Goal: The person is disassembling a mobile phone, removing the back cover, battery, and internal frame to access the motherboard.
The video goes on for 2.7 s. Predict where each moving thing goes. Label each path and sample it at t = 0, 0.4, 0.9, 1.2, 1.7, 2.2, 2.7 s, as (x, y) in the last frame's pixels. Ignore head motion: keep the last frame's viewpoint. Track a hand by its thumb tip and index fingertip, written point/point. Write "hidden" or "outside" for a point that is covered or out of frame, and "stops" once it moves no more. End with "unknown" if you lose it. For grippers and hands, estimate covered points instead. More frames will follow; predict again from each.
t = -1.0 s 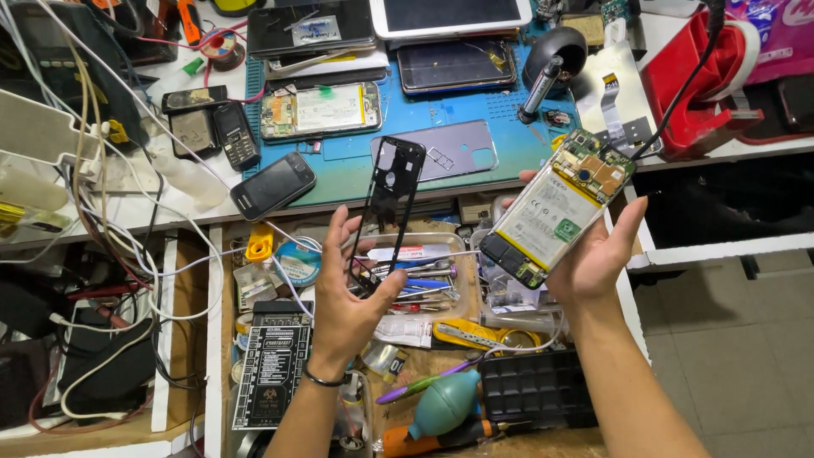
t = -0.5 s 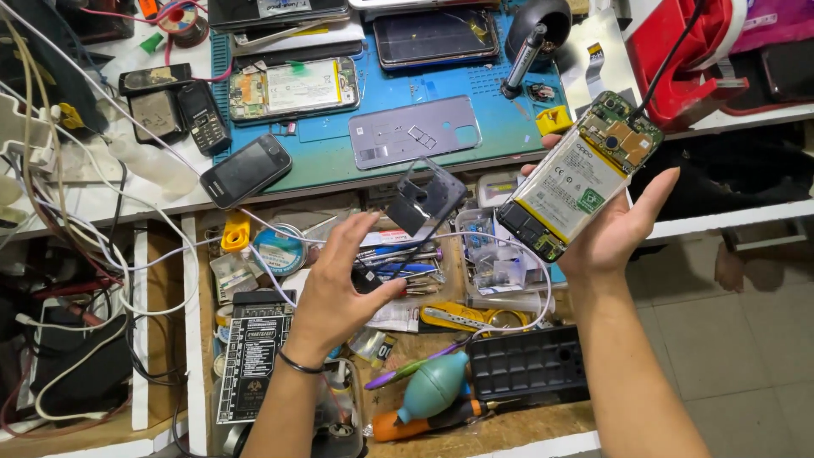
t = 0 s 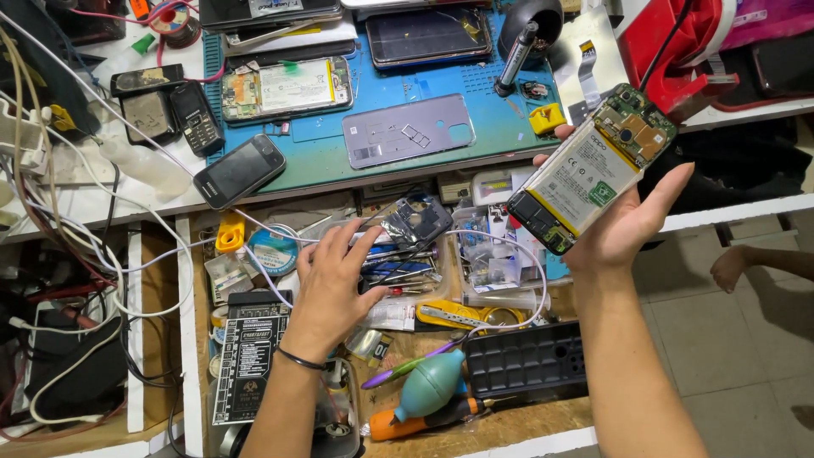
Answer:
black gridded screw tray: (529, 361) (529, 361) (529, 361) (529, 361) (528, 372) (493, 343) (419, 250)
left hand: (385, 293)/(379, 232) (388, 279)/(371, 224) (483, 354)/(469, 348) (469, 343)/(483, 334) (468, 338)/(475, 341) (444, 305)/(451, 304) (345, 251)/(358, 245)

